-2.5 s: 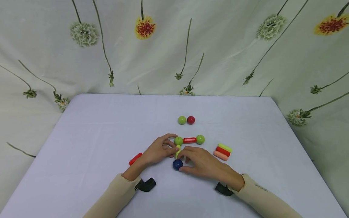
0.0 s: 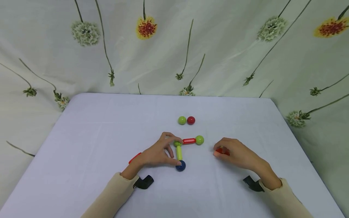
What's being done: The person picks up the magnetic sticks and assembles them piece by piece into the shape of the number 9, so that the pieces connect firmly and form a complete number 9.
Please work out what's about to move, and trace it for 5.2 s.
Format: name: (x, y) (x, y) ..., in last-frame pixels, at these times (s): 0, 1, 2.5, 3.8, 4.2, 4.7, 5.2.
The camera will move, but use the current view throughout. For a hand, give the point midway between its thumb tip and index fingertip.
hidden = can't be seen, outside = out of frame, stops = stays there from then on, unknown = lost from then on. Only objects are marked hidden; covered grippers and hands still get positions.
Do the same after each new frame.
pink magnetic stick: (219, 155) (217, 155) (198, 158) (192, 163) stops
left hand: (175, 152) (176, 154) (175, 154) (175, 155) (175, 154) (175, 162) (175, 167)
right hand: (207, 153) (207, 155) (187, 158) (184, 163) stops

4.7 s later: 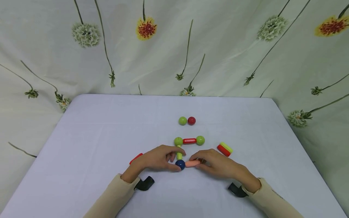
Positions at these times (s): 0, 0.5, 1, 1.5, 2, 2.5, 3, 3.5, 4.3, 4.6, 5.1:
red magnetic ball: (191, 121) (191, 121) (191, 121) (191, 121) (191, 121) (189, 120) (191, 121) (196, 119) (203, 126) (204, 132) (208, 145)
right hand: (186, 164) (186, 163) (189, 146) (188, 127) (187, 118) (184, 119) (184, 120) (188, 120) (195, 127) (196, 132) (200, 145)

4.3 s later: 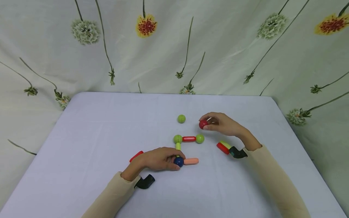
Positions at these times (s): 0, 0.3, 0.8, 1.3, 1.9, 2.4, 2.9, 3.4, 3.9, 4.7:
red magnetic ball: (203, 124) (204, 130) (208, 143) (206, 156) (204, 158) stops
right hand: (195, 125) (196, 130) (200, 143) (198, 157) (196, 158) (196, 158) (205, 149) (214, 142) (216, 143) (217, 140)

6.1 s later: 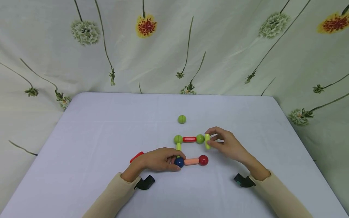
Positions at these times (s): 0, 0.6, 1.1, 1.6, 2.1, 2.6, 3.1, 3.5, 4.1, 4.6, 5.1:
yellow-green magnetic stick: (208, 142) (202, 147) (202, 149) (202, 147) stops
red magnetic stick: (223, 149) (223, 149) (223, 149) (223, 149) (223, 149) (223, 149) (215, 161) (211, 171) (207, 171) stops
right hand: (199, 139) (193, 145) (194, 142) (197, 141) (212, 142) (214, 148) (206, 159) (201, 164) (198, 162) (200, 158) (199, 135)

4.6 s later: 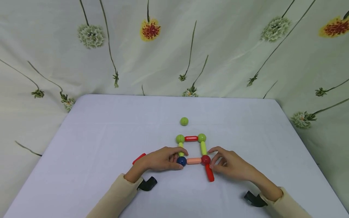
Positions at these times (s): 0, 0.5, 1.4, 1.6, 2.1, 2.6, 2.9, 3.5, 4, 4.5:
blue magnetic ball: (182, 161) (182, 161) (182, 161) (181, 161) (181, 161) (181, 157) (181, 153) (181, 150) stops
pink magnetic stick: (194, 161) (194, 161) (194, 161) (194, 161) (194, 161) (193, 157) (193, 153) (193, 150) stops
red magnetic ball: (206, 160) (206, 160) (206, 160) (206, 160) (206, 160) (204, 156) (204, 152) (204, 149) stops
yellow-green magnetic stick: (203, 148) (203, 148) (203, 148) (203, 148) (203, 148) (203, 145) (203, 141) (202, 139) stops
red magnetic stick: (209, 173) (209, 173) (209, 173) (209, 173) (209, 173) (208, 169) (207, 164) (207, 161) (206, 158) (205, 157)
green magnetic ball: (184, 122) (184, 122) (184, 122) (184, 122) (191, 120) (207, 130) (214, 147) (215, 172) (211, 173) (208, 173)
green magnetic ball: (181, 139) (181, 139) (181, 139) (181, 139) (181, 139) (180, 135) (180, 132) stops
green magnetic ball: (202, 138) (202, 138) (202, 138) (202, 138) (202, 138) (201, 135) (201, 131) stops
red magnetic stick: (191, 139) (191, 139) (191, 139) (191, 139) (191, 139) (191, 136) (191, 132) stops
yellow-green magnetic stick: (181, 149) (181, 149) (181, 149) (181, 149) (181, 149) (180, 144) (181, 140) (180, 138) stops
right hand: (202, 160) (201, 137) (179, 120) (178, 122) (182, 122) (197, 132) (204, 148) (207, 175) (203, 177) (199, 177)

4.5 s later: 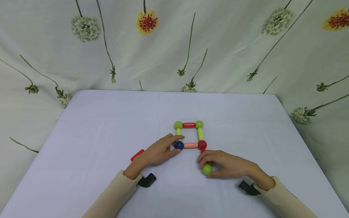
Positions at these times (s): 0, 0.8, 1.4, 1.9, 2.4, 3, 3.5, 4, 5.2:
red magnetic stick: (137, 155) (137, 155) (138, 154) (139, 153) (138, 155) (149, 153) (172, 163) (190, 169) (193, 169)
left hand: (175, 144) (175, 145) (164, 141) (138, 152) (130, 155) (143, 154) (166, 164) (185, 169) (187, 170)
right hand: (197, 174) (196, 145) stops

